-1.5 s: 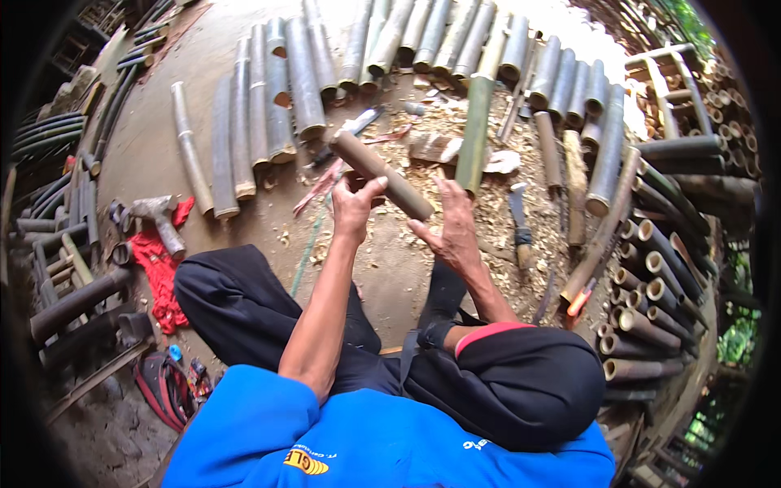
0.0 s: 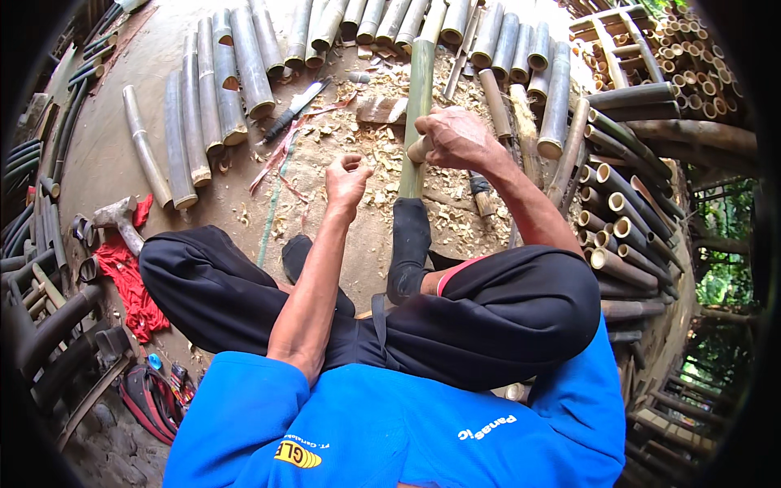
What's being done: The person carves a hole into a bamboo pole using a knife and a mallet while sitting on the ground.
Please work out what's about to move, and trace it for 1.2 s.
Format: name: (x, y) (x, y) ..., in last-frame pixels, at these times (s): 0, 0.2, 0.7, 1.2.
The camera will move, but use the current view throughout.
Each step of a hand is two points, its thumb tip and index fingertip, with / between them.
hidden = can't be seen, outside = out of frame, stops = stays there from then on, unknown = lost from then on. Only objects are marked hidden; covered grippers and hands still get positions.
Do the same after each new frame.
short brown bamboo tube: (427, 146) (434, 143) (441, 122) (443, 135)
left hand: (369, 168)/(361, 159) (386, 173)/(382, 166) (462, 134)/(457, 94) (452, 158)/(459, 122)
right hand: (430, 144)/(428, 134) (439, 141)/(446, 124) (425, 160)/(425, 135) (424, 157)/(421, 136)

